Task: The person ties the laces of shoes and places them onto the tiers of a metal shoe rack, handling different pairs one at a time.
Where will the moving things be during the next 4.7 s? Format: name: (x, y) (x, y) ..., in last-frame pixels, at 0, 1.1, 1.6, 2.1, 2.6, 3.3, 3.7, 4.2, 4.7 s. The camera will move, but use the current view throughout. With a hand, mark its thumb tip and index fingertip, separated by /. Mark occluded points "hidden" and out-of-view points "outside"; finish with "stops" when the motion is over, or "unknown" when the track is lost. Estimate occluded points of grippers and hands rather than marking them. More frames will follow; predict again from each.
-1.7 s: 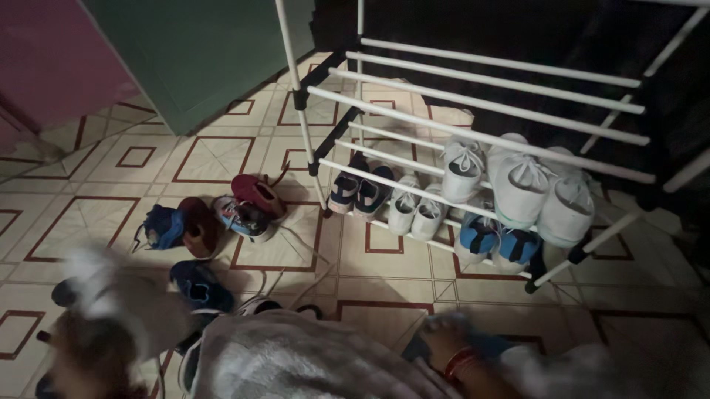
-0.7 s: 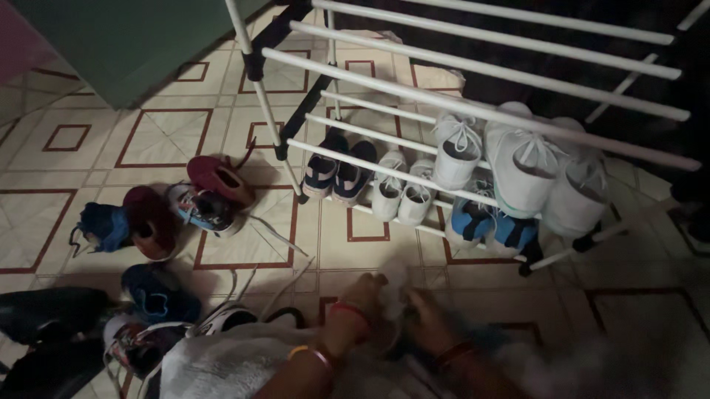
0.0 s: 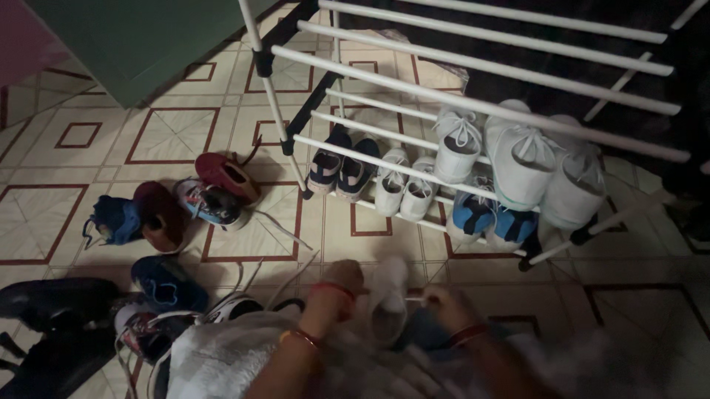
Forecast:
small white lace-up sneaker: (388, 299) (400, 293) (405, 299) (405, 301) (400, 297) stops
left hand: (350, 307)/(353, 296) (387, 296)/(384, 277) (400, 304)/(408, 285) (401, 298)/(404, 291) (378, 321)/(385, 299) (372, 309)/(372, 301) (381, 308)/(391, 290) (383, 285)/(388, 276) (387, 278)/(387, 272)
right hand: (427, 304)/(425, 303) (404, 314)/(410, 274) (409, 305)/(417, 282) (410, 305)/(418, 278) (416, 301)/(417, 275) (415, 303)/(414, 280) stops

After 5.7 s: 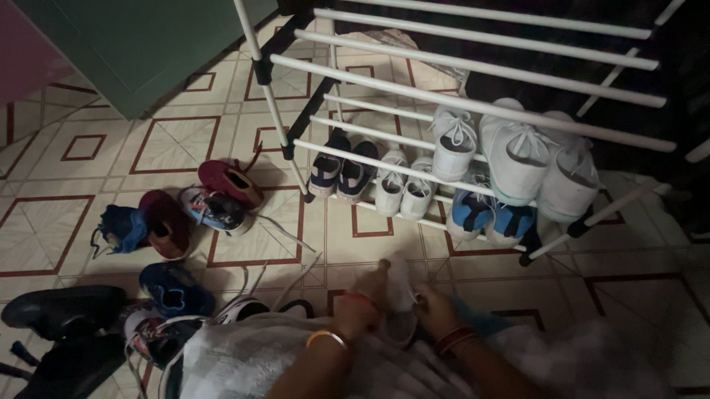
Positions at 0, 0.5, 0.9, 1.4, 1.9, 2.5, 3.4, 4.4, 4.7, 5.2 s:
small white lace-up sneaker: (399, 299) (397, 300) (401, 307) (404, 315) (403, 309) (402, 309) (405, 293) (408, 302) stops
left hand: (380, 286)/(387, 260) (352, 280)/(355, 270) (404, 270)/(409, 266) (427, 272)/(434, 263) (420, 274)/(433, 256) (411, 289)/(417, 285) (410, 293)/(408, 288) (415, 299)/(413, 288) (392, 294)/(387, 292) (407, 279)/(409, 284)
right hand: (414, 305)/(411, 285) (410, 298)/(410, 285) (428, 282)/(423, 272) (441, 276)/(440, 268) (442, 275)/(441, 267) (459, 262)/(456, 258) (421, 292)/(414, 289) (418, 291)/(415, 295) (428, 293)/(432, 292) (428, 289)/(431, 291)

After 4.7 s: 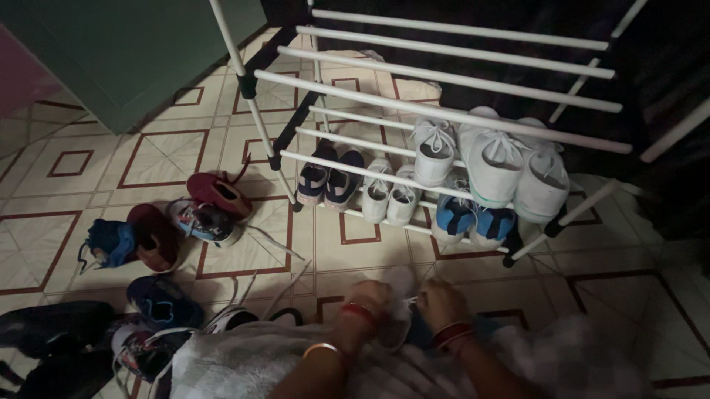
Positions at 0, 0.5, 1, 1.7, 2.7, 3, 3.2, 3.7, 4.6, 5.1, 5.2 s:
small white lace-up sneaker: (397, 305) (398, 304) (399, 304) (399, 314) (399, 305) (396, 306) (398, 301) (386, 267) (391, 143) (397, 144) (397, 144)
left hand: (383, 297)/(379, 296) (397, 282)/(399, 287) (404, 302)/(405, 297) (398, 294)/(406, 286) (372, 325)/(378, 309) (369, 316)/(370, 311) (370, 331)/(366, 330) (377, 303)/(372, 288) (341, 236)/(344, 222) (336, 241)/(340, 230) (336, 241)/(339, 232)
right hand: (418, 295)/(422, 293) (419, 291)/(421, 293) (407, 290)/(406, 293) (411, 291)/(404, 289) (421, 297)/(429, 297) (428, 291)/(433, 291) (413, 300)/(412, 295) (397, 324)/(398, 284) (393, 164)/(402, 152) (404, 250)/(417, 219) (410, 287)/(421, 256)

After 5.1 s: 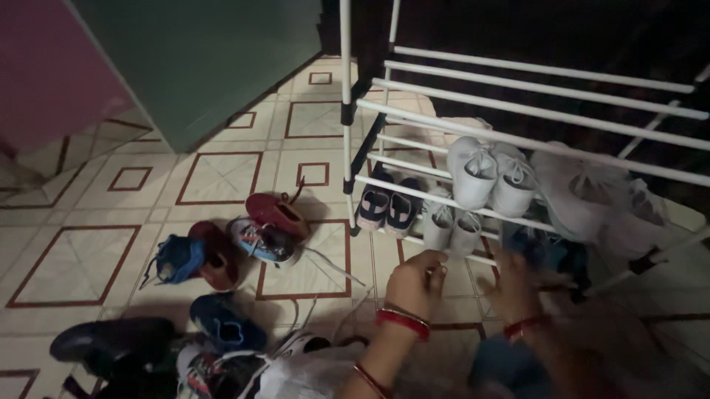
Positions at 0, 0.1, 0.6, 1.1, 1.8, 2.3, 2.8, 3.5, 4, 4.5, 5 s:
multicolored patterned sneaker with white laces: (263, 242) (263, 242) (263, 242) (259, 236) (396, 307) (450, 330) (450, 330) (458, 325) stops
left hand: (440, 268)/(442, 257) (438, 268)/(439, 259) (436, 236)/(432, 229) (298, 255)/(296, 241) (412, 335)/(416, 322) (412, 346)/(414, 337) (393, 281)/(394, 274) (456, 339)/(452, 332) (477, 330)/(481, 322) (457, 306)/(442, 289) (468, 315)/(460, 311)
right hand: (480, 278)/(491, 247) (481, 316)/(488, 284) (466, 373)/(460, 350) (467, 355)/(466, 343) (461, 337)/(455, 330) (464, 327)/(468, 294) (514, 299)/(515, 292) (466, 314)/(462, 308) (473, 313)/(469, 306) (469, 320)/(465, 301) (471, 315)/(470, 312)

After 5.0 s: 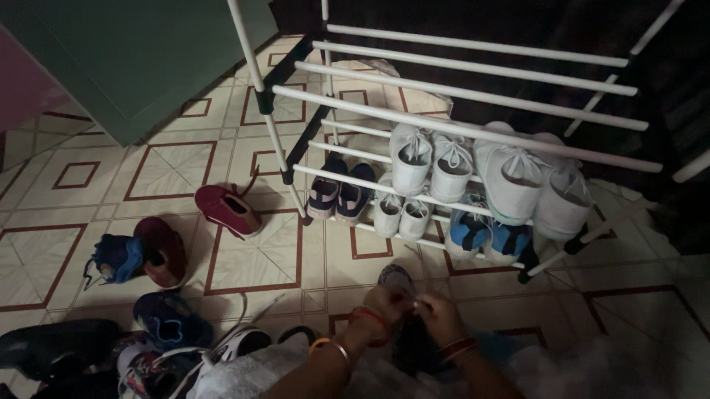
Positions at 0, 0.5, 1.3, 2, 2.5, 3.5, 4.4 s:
left hand: (411, 303)/(406, 299) (407, 306)/(407, 300) (403, 303)/(414, 301) (381, 308)/(383, 306) (405, 294)/(410, 293) (399, 299)/(406, 293) (406, 305)/(410, 291)
right hand: (416, 304)/(417, 300) (417, 299)/(411, 299) (417, 300)/(411, 302) (430, 303)/(432, 297) (443, 285)/(435, 290) (447, 281)/(444, 287) (450, 284)/(446, 290)

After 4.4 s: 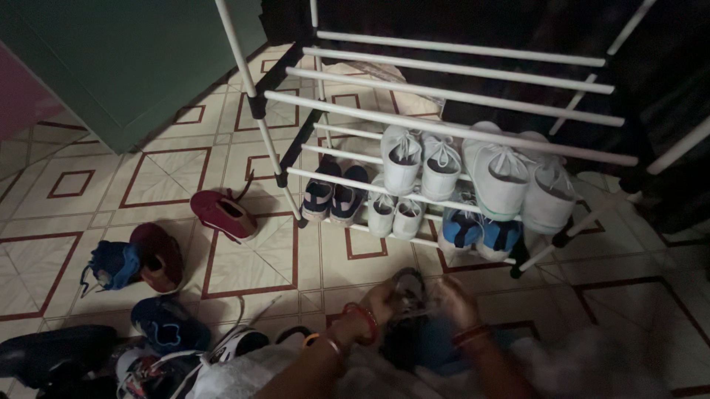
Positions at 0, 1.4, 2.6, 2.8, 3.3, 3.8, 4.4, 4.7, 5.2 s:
left hand: (401, 301)/(405, 288) (404, 298)/(406, 279) (418, 313)/(422, 307) (413, 302)/(413, 293) (411, 304)/(406, 302) (410, 307)/(412, 306) (416, 309)/(418, 301) (407, 309)/(399, 301) (368, 323)/(371, 313)
right hand: (445, 279)/(441, 285) (415, 307)/(419, 300) (416, 312)/(416, 304) (410, 318)/(411, 306) (414, 315)/(417, 313) (415, 311)/(417, 309) (414, 307)/(415, 306) (420, 305)/(417, 304) (432, 307)/(431, 309)

